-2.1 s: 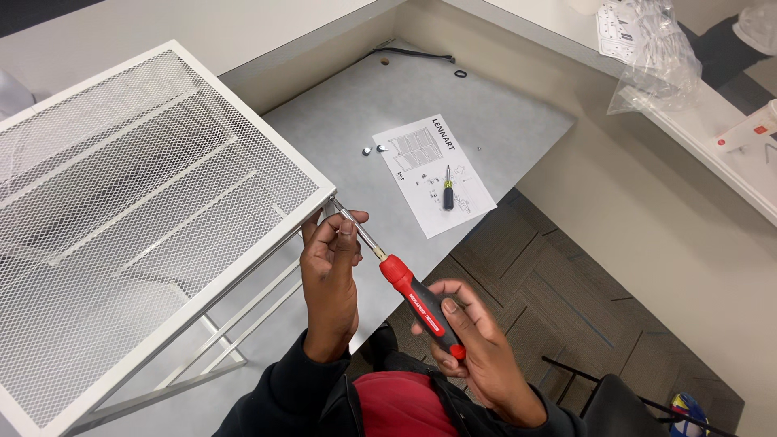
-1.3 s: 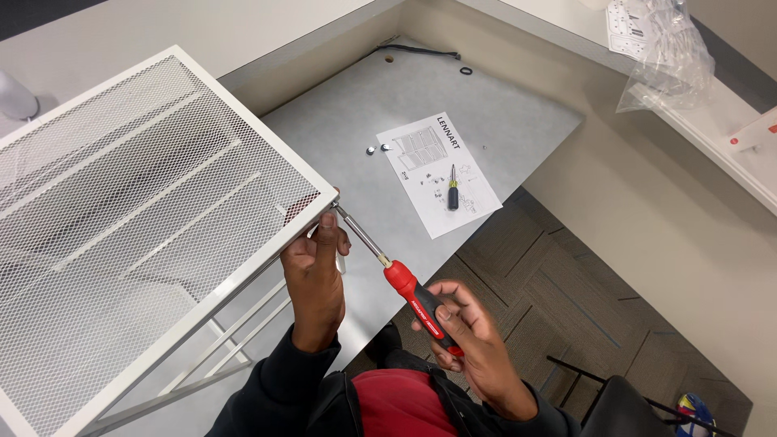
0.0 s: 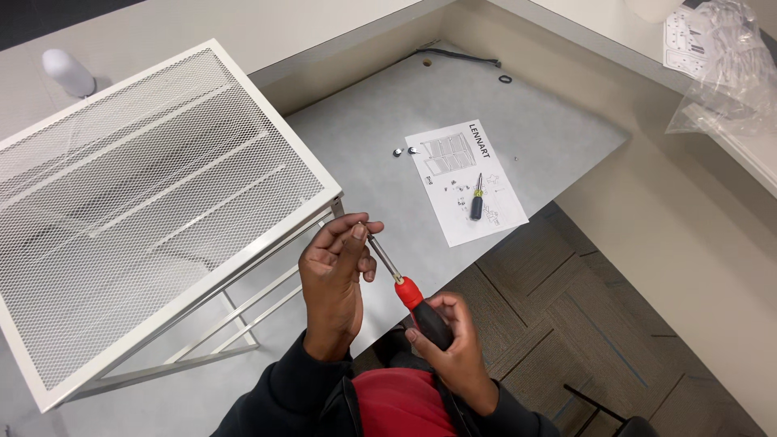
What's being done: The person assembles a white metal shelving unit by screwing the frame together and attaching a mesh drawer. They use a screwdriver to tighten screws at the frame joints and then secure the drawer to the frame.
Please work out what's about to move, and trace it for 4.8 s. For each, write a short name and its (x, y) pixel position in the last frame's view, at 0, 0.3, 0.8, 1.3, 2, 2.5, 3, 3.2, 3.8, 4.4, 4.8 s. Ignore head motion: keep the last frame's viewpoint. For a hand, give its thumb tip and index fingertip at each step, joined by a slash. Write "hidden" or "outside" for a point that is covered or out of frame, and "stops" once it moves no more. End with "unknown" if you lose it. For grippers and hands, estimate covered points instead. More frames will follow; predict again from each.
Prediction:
red and black screwdriver: (410, 295) (423, 295) (423, 299) (425, 299) (423, 311) (419, 320) (414, 319) (412, 319) (412, 314) (405, 312) (405, 314)
small silver screw: hidden hidden (374, 225) (375, 227) (382, 232) (388, 236) (377, 240) (374, 241) (371, 236) (363, 240) (360, 242)
left hand: (361, 229)/(365, 219) (374, 223)/(379, 221) (374, 224)/(382, 221) (371, 222)/(382, 223) (382, 229)/(397, 230) (378, 241)/(413, 229) (322, 251)/(301, 243) (322, 244)/(283, 227) (396, 262)/(372, 222) (379, 260)/(373, 230) (379, 263)/(371, 232)
right hand: (410, 331)/(429, 308) (428, 331)/(441, 309) (454, 317)/(436, 313) (444, 328)/(434, 309) (434, 329)/(419, 306) (429, 338)/(409, 307) (426, 335)/(403, 308) (423, 335)/(401, 307) (417, 330)/(405, 311) (411, 326)/(397, 309) (412, 328)/(397, 312)

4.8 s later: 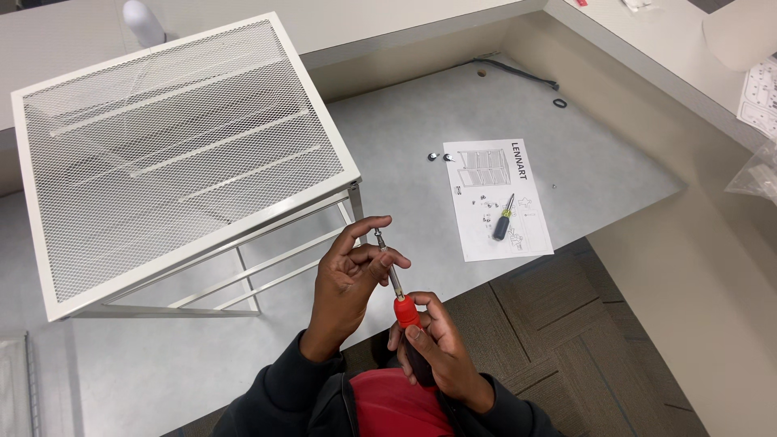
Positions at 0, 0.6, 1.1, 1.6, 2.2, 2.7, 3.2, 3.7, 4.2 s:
small silver screw: (376, 231) (371, 234) (367, 232) (367, 228) (358, 226) (355, 226) (355, 227) stops
left hand: (390, 254)/(389, 223) (383, 260)/(384, 226) (382, 254)/(378, 222) (382, 249)/(375, 218) (373, 245)/(368, 218) (370, 241)/(366, 217) (370, 242)/(367, 216) (373, 244)/(370, 219) (373, 247)/(371, 223)
right hand: (410, 327)/(399, 308) (413, 331)/(392, 317) (397, 331)/(408, 302) (412, 319)/(387, 316) (413, 309)/(392, 322) (411, 310)/(389, 319) (400, 319)/(404, 321) (411, 309)/(388, 322) (406, 315)/(396, 323)

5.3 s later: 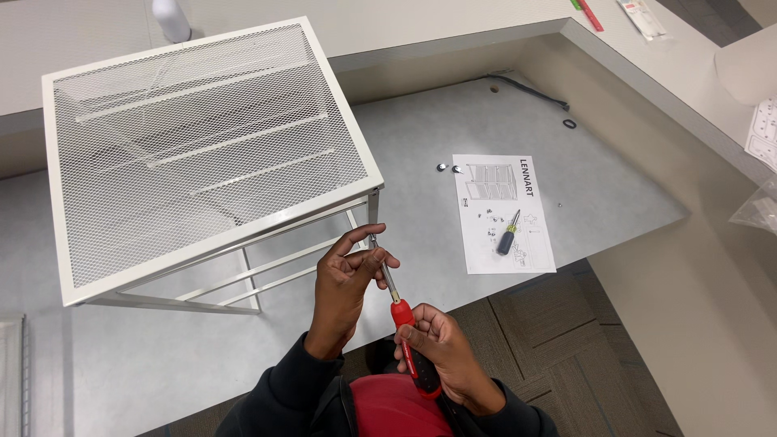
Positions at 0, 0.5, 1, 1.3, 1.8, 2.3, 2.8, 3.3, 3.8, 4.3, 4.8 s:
white mesh top panel: (204, 149) (204, 149) (204, 149) (204, 149) (204, 149) (204, 149) (204, 149) (204, 149) (204, 149) (204, 149) (187, 145)
small silver screw: (371, 237) (368, 231) (371, 235) (370, 235) (375, 237) (376, 237) (379, 239) (382, 240) (383, 240) (390, 240) (409, 246)
left hand: (385, 251)/(385, 229) (379, 244)/(381, 222) (383, 247)/(385, 226) (381, 248)/(383, 227) (384, 250)/(387, 229) (384, 249)/(388, 229) (387, 252)/(391, 231) (387, 253)/(394, 231) (388, 254)/(396, 231) (374, 253)/(381, 220) (366, 218)/(360, 194)
right hand: (399, 327)/(405, 330) (411, 311)/(388, 332) (394, 326)/(408, 329) (403, 317)/(390, 333) (399, 317)/(392, 317) (404, 309)/(380, 324) (399, 314)/(391, 319) (407, 310)/(380, 329) (397, 315)/(398, 331) (394, 327)/(390, 325) (394, 357)/(385, 343)

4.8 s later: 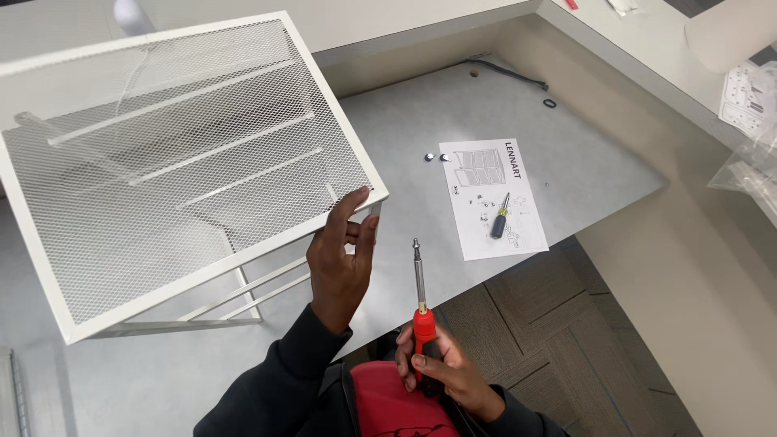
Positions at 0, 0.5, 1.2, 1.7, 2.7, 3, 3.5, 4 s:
red and black screwdriver: (424, 322) (416, 311) (418, 287) (439, 287) stops
small silver screw: (415, 243) (393, 234) (382, 204) (381, 202) (390, 199) stops
left hand: (373, 220)/(365, 196) (363, 210)/(351, 203) (363, 214)/(348, 207) (358, 215)/(346, 209) (358, 214)/(363, 206) (359, 211)/(362, 204) (361, 213)/(363, 207) (359, 221)/(365, 215)
right hand: (413, 355)/(401, 342) (409, 335)/(394, 311) (410, 309)/(395, 287) (443, 326)/(445, 276) (434, 340)/(458, 303) (469, 316)/(462, 290) (454, 324)/(455, 286) (436, 335)/(456, 309)

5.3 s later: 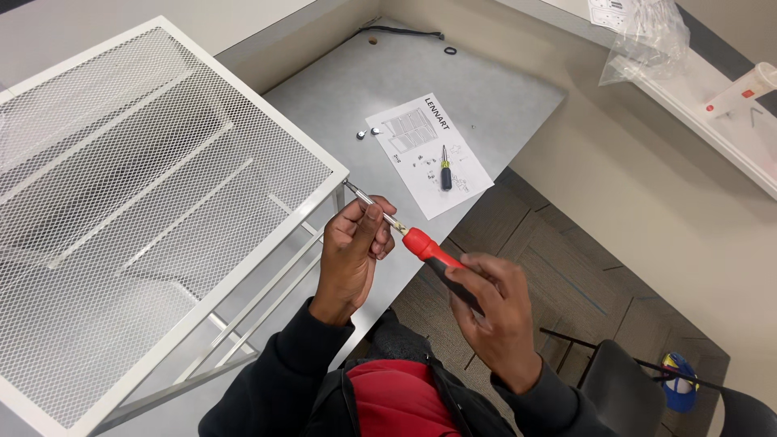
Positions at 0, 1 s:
left hand: (377, 205)/(392, 214) (377, 189)/(388, 200)
right hand: (452, 287)/(454, 270) (483, 263)/(437, 270)

